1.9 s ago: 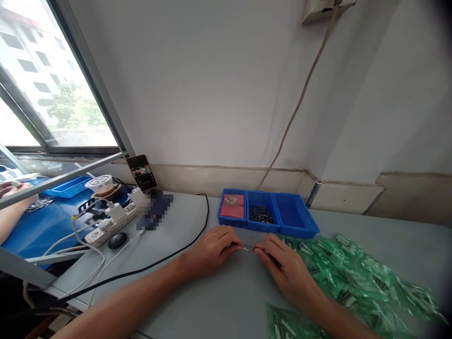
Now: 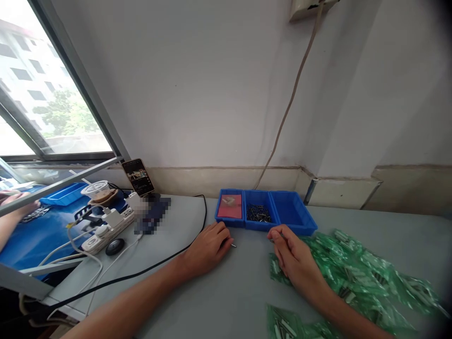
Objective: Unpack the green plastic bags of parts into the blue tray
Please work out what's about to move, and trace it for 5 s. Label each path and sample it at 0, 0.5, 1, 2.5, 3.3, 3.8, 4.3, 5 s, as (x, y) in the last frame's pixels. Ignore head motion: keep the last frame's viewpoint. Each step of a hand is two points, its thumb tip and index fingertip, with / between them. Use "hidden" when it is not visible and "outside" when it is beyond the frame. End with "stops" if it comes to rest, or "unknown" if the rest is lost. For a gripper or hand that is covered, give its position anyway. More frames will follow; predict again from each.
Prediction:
small silver metal pin: (234, 245) (235, 246) (235, 245) (236, 244) (234, 241) (226, 233) (232, 238) (238, 243)
small dark metal pin: hidden hidden hidden hidden hidden (228, 255) (237, 257) (242, 269)
left hand: (231, 240)/(228, 245) (233, 242)/(228, 245) (232, 240)/(229, 244) (235, 245)/(229, 247) (233, 245)/(225, 246) (223, 235)/(217, 235) (230, 240)/(223, 240) (230, 240)/(235, 240)
right hand: (272, 230)/(270, 241) (273, 231)/(269, 226) (272, 232)/(266, 238) (266, 234)/(264, 236) (270, 224)/(266, 222) (244, 279)/(229, 260) (246, 267)/(239, 262) (249, 265)/(245, 267)

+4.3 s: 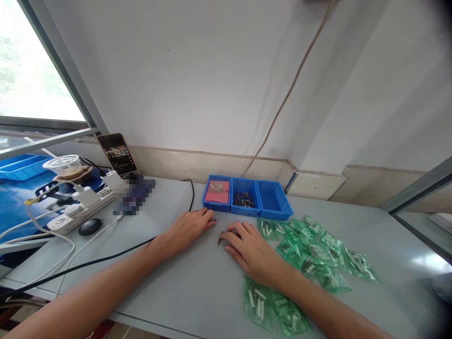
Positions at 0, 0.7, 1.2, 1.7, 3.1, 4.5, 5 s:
small silver metal pin: (217, 220) (222, 225) (222, 225) (224, 227) (222, 225) (223, 227) (224, 229)
small dark metal pin: (220, 237) (224, 247) (234, 236) (241, 233) (240, 229) (230, 241) hidden
left hand: (214, 223)/(208, 222) (215, 222)/(219, 223) (214, 223)/(214, 225) (216, 225)/(216, 226) (215, 227)/(212, 230) (216, 229)/(213, 232) (216, 231)/(214, 234)
right hand: (228, 246)/(222, 242) (231, 244)/(227, 245) (242, 236)/(241, 242) (249, 237)/(248, 242) (247, 233)/(246, 239) (235, 245)/(234, 249) (235, 242)/(234, 247)

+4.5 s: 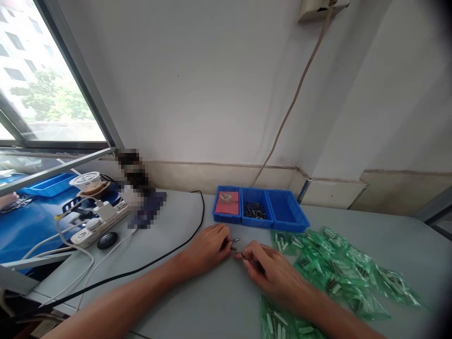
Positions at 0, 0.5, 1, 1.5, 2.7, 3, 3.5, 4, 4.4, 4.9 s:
small dark metal pin: (243, 255) hidden hidden hidden (242, 246) (243, 248) (246, 241) (262, 231) (264, 229) (267, 229)
left hand: (227, 242)/(226, 246) (228, 245)/(226, 248) (228, 245)/(225, 250) (230, 244)/(226, 250) (230, 245)/(225, 249) (231, 246)/(227, 250) (230, 238)/(229, 242) (229, 233)/(226, 237) stops
right hand: (249, 260)/(249, 265) (249, 257)/(248, 263) (248, 258)/(246, 263) (248, 255)/(245, 260) (250, 252)/(246, 256) (250, 254)/(246, 257) (255, 247)/(251, 250) (260, 237)/(265, 244) (261, 233)/(267, 241) (261, 232)/(270, 242)

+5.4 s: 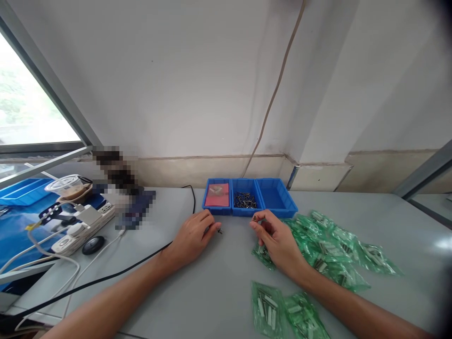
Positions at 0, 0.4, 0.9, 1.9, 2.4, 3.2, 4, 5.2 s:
small dark metal pin: (258, 221) (254, 218) (252, 218) (253, 219) (249, 220) (251, 220) (255, 216) (250, 219)
right hand: (251, 221)/(253, 226) (253, 220)/(252, 224) (254, 220)/(250, 221) (254, 219)/(253, 221) (252, 220)/(251, 224) (254, 222)/(253, 224) (259, 215)/(254, 218) (255, 221)/(251, 225)

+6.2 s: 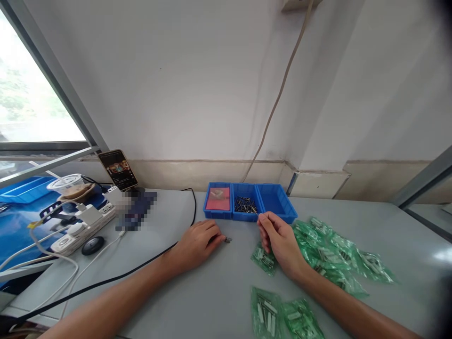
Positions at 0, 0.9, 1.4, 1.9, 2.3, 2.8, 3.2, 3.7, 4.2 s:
small silver metal pin: (227, 240) (232, 249) (230, 244) (229, 243) stops
small dark metal pin: hidden hidden (239, 233) hidden hidden hidden hidden (256, 222) (249, 221)
left hand: (223, 237)/(217, 242) (229, 247)/(227, 248) (226, 242)/(223, 244) stops
right hand: (259, 214)/(260, 227) (237, 248)/(237, 248) (247, 234)/(247, 239) (251, 234)/(253, 241) (252, 230)/(252, 235) (257, 224)/(250, 224) (251, 224)/(250, 221) (258, 220)/(250, 218) (254, 222)/(251, 229)

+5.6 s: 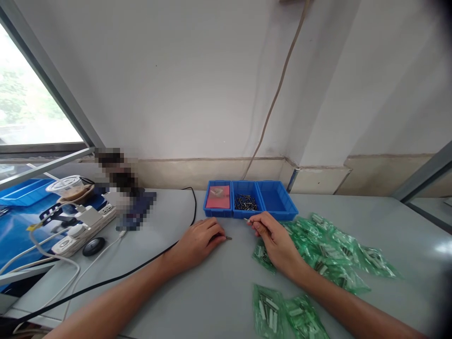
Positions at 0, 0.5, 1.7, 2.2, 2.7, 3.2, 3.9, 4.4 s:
left hand: (224, 237)/(222, 239) (224, 237)/(223, 238) (229, 245)/(228, 246) (227, 242)/(226, 242) stops
right hand: (256, 221)/(248, 225) (249, 225)/(250, 229) (240, 244)/(239, 247) (252, 224)/(255, 233) (260, 216)/(252, 216) (252, 223)/(251, 223) (253, 222)/(250, 223) (251, 225)/(248, 226)

